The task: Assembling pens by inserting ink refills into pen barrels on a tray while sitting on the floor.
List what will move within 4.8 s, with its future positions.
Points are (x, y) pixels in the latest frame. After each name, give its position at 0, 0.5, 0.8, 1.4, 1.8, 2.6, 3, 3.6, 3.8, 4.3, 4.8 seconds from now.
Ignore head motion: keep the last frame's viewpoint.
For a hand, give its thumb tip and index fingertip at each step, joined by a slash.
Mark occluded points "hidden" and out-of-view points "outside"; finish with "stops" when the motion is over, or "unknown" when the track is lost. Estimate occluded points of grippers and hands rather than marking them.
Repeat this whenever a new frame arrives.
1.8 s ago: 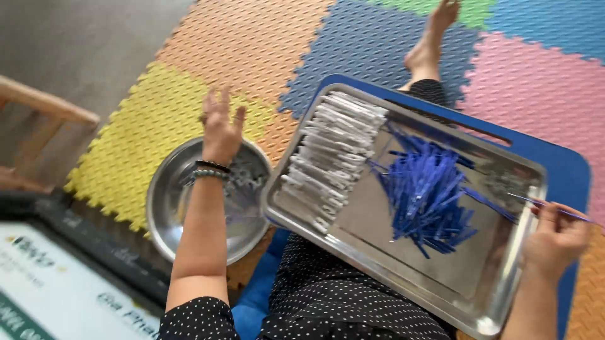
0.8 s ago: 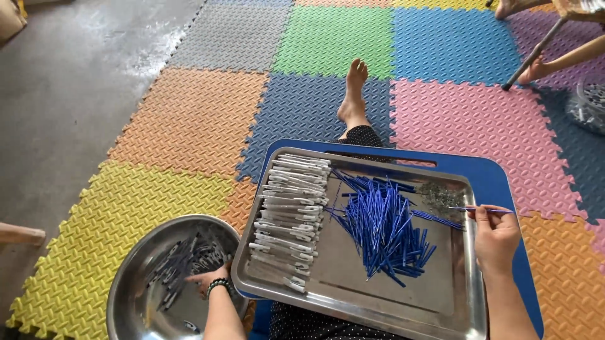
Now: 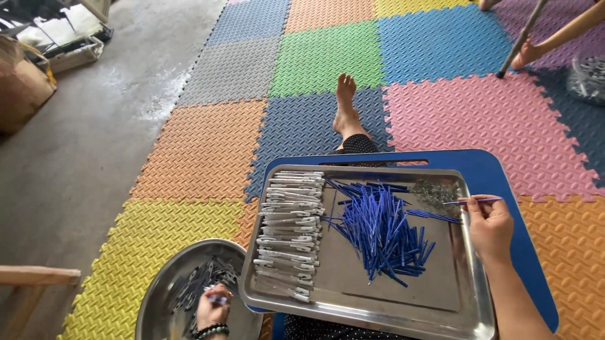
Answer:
bunch of white and blue pens: (217, 299) (373, 283) (391, 280) (391, 289) (397, 303) stops
blue ink refill: (473, 201) (474, 202) (473, 202) (473, 199) (439, 200) (404, 213) (402, 215) (404, 220) (404, 220) (403, 223) (402, 225)
clear pen barrel with white clip: hidden hidden hidden hidden (368, 287) (375, 240) stops
left hand: (214, 285)/(209, 286) (357, 298)/(352, 287) (379, 276)/(373, 276) (372, 294)/(367, 279) (370, 289)/(370, 285) (377, 240)/(376, 219) (373, 239)/(371, 219) stops
right hand: (471, 203)/(474, 200) (471, 204)/(474, 202) (471, 203)/(473, 201) (477, 195)/(472, 196) (456, 190)/(444, 195) (390, 223)/(389, 220) (385, 227)/(388, 222) (383, 232)/(387, 228) stops

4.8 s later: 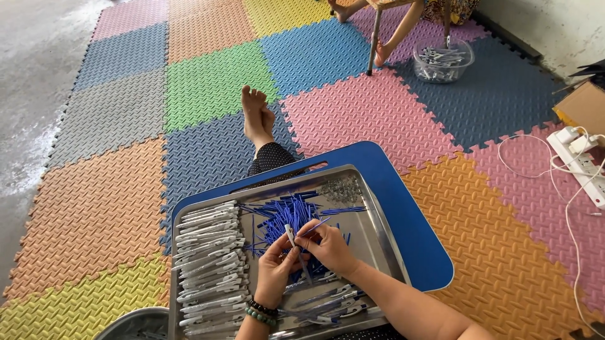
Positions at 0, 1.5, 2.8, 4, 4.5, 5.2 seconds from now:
blue ink refill: (314, 228) (317, 226) (310, 241) hidden hidden hidden
clear pen barrel with white clip: (297, 250) (297, 248) (294, 245) (302, 260) (302, 269) (287, 270)
blue pen plunger: hidden hidden hidden (303, 228) (328, 205) hidden
left hand: (296, 251)/(292, 232) (292, 247)/(286, 229) (293, 246)/(284, 228) (301, 261)/(302, 240) (303, 269)/(305, 237) (284, 256)/(289, 246)
right hand: (297, 243)/(299, 238) (293, 240)/(297, 236) (292, 240)/(291, 238) (298, 222)/(305, 231) (338, 186)/(331, 193) (296, 235)/(294, 245)

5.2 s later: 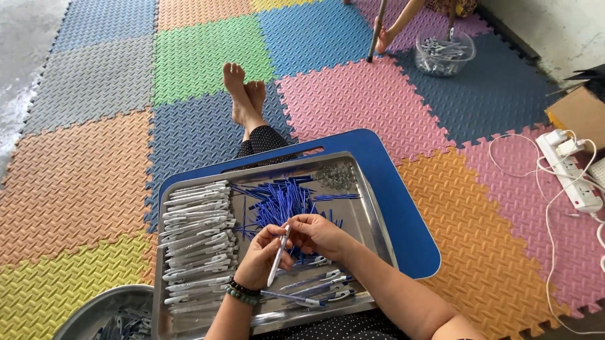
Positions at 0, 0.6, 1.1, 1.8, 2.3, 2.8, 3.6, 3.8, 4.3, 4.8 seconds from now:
clear pen barrel with white clip: (279, 255) (275, 261) (264, 250) (282, 251) (254, 239) (201, 250) hidden hidden hidden hidden
blue ink refill: hidden (294, 223) (300, 212) (357, 164) (378, 163) (377, 164) (375, 167) (373, 166) (327, 191) (302, 214)
clear pen barrel with white clip: (293, 298) (293, 298) (293, 298) (293, 298) (293, 298) (293, 298) (301, 252) (284, 226) (278, 232) (280, 232)
left hand: (277, 240)/(282, 231) (277, 243)/(283, 235) (265, 234)/(276, 229) (277, 235)/(281, 228) (240, 230)/(231, 224) (198, 252)/(183, 246) (295, 265)/(298, 255) (286, 229)/(285, 211) (276, 228)/(270, 212) (282, 233)/(275, 217)
right hand: (291, 221)/(288, 230) (299, 212)/(291, 215) (311, 199)/(304, 201) (358, 161)/(358, 160) (382, 158)/(382, 158) (380, 160)/(378, 162) (378, 162)/(374, 165) (364, 167)/(372, 165) (304, 199)/(310, 198) (280, 226)/(284, 222)

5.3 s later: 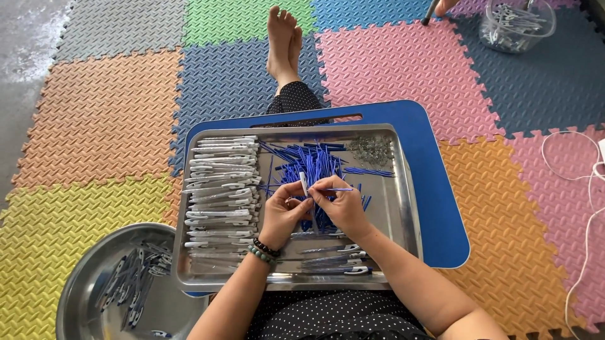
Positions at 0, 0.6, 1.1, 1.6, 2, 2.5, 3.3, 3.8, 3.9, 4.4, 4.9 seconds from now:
blue ink refill: (332, 190) (327, 169) hidden hidden hidden hidden hidden hidden hidden hidden hidden
clear pen barrel with white clip: (308, 199) (304, 198) (320, 218) (320, 229) (316, 231) (299, 225) (290, 229) (294, 222) (297, 223) (307, 208) (221, 209)
blue pen plunger: hidden hidden (326, 189) (348, 177) hidden hidden hidden hidden hidden hidden hidden
blue ink refill: hidden hidden hidden hidden hidden hidden (328, 189) (398, 142) (400, 142) (416, 142) (416, 145)
left hand: (311, 201)/(301, 183) (306, 199)/(300, 182) (323, 223)/(324, 204) (323, 232)/(328, 196) (315, 218)/(321, 192) (302, 209)/(307, 209) (296, 211)/(302, 206) (296, 204)/(301, 200) (298, 205)/(303, 201) (301, 196)/(296, 188) (215, 203)/(201, 202)
right hand: (308, 193)/(312, 189) (320, 193)/(329, 158) (326, 182)/(327, 192) (363, 158)/(351, 160) (334, 180)/(324, 172) (321, 194)/(316, 206) (335, 181)/(328, 183) (391, 141)/(392, 141) (395, 140)/(394, 142) (413, 139)/(411, 139) (412, 142)/(411, 143)

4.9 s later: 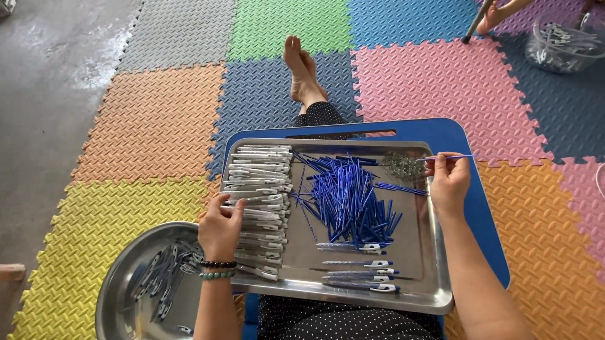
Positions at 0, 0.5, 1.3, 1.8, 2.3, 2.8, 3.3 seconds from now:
blue ink refill: (446, 158) (445, 157) (389, 177) (367, 195) stops
clear pen barrel with white clip: (350, 247) (355, 248) (341, 211) stops
left hand: (242, 202)/(229, 200) (354, 253)/(355, 247) (340, 213)/(335, 186) (337, 217)/(338, 195) (338, 217)/(341, 199) (339, 217)/(342, 201) (337, 216)/(339, 196)
right hand: (442, 155)/(441, 156) (438, 157)/(437, 158) (371, 187)/(376, 179) (347, 210)/(350, 202) stops

